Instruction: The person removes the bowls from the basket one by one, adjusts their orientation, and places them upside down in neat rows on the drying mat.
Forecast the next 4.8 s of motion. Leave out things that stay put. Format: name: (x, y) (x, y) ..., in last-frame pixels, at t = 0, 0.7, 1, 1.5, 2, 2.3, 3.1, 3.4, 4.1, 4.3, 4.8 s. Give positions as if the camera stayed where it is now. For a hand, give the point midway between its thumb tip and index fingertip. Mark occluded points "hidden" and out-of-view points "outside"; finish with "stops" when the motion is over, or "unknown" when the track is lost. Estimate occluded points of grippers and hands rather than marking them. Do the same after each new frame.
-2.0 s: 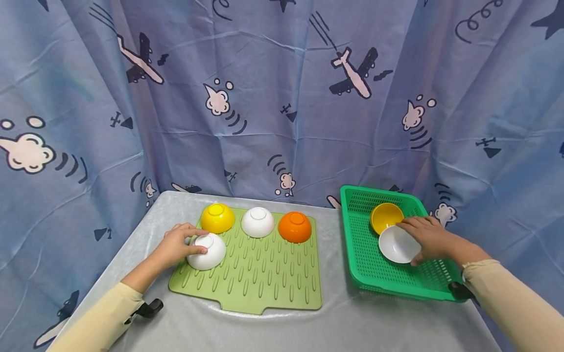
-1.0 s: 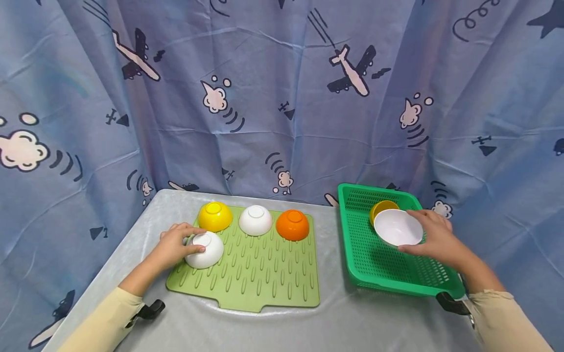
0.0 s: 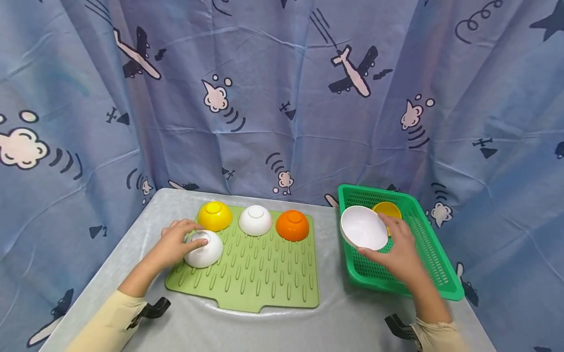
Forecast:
white bowl: (364, 229) (308, 256) (298, 262) (293, 266) (288, 271) (285, 271) (278, 259) (281, 263) stops
left hand: (216, 235) (259, 252) (275, 258) (280, 264) (280, 269) (279, 269) (276, 263) (279, 269) (281, 270) (278, 264) (276, 264)
right hand: (377, 231) (322, 259) (313, 264) (308, 268) (302, 273) (299, 274) (311, 257) (307, 262) (303, 267) stops

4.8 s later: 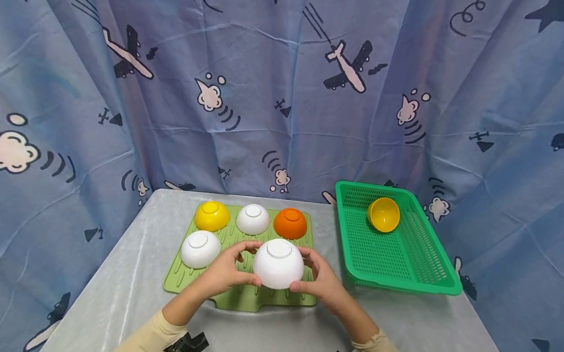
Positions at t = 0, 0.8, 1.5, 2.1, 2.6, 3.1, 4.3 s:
white bowl: (279, 263) (273, 264) (255, 253) (246, 244) (244, 249) (245, 254) (243, 255)
left hand: (274, 263) (269, 262) (253, 252) (246, 241) (243, 247) (243, 251) (258, 246)
right hand: (299, 263) (294, 264) (276, 255) (266, 246) (264, 248) stops

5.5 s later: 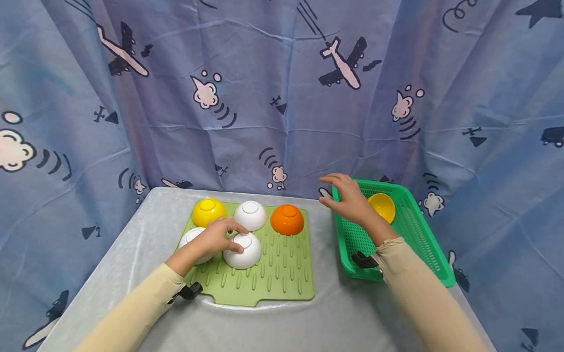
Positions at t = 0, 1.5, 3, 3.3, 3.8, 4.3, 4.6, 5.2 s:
yellow bowl: (381, 209) (373, 207) (367, 207) (371, 199) (365, 199) (342, 220) (323, 234) (302, 248)
left hand: (256, 241) (256, 241) (256, 240) (256, 242) (256, 240) (256, 240) (257, 236) (281, 254)
right hand: (329, 190) (381, 207) (378, 205) (382, 200) (375, 198) (351, 220) (334, 234) (312, 250)

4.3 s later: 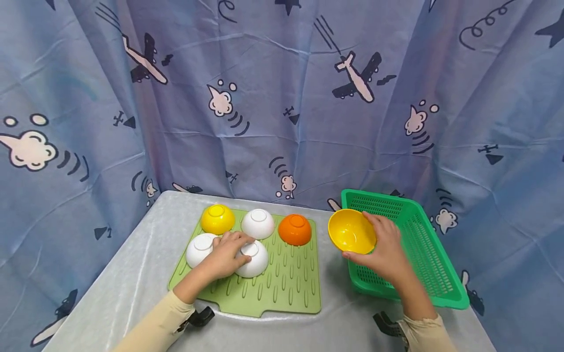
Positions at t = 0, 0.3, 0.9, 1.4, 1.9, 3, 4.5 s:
yellow bowl: (352, 233) (333, 246) (312, 259) (303, 267) (301, 269) (291, 257) (293, 264)
left hand: (263, 248) (265, 245) (290, 264) (292, 269) (293, 271) (287, 264) (287, 264)
right hand: (362, 233) (344, 246) (322, 262) (314, 269) (310, 272) (321, 255) (314, 264)

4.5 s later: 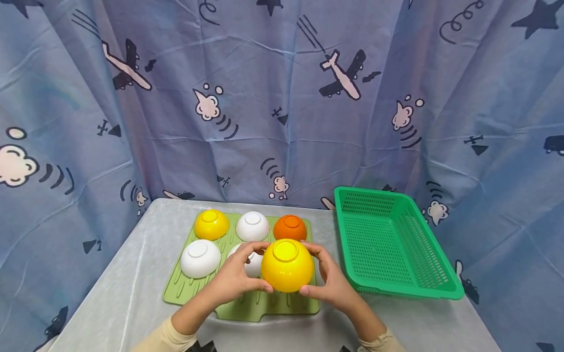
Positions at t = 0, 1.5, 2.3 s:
left hand: (282, 265) (286, 253) (288, 259)

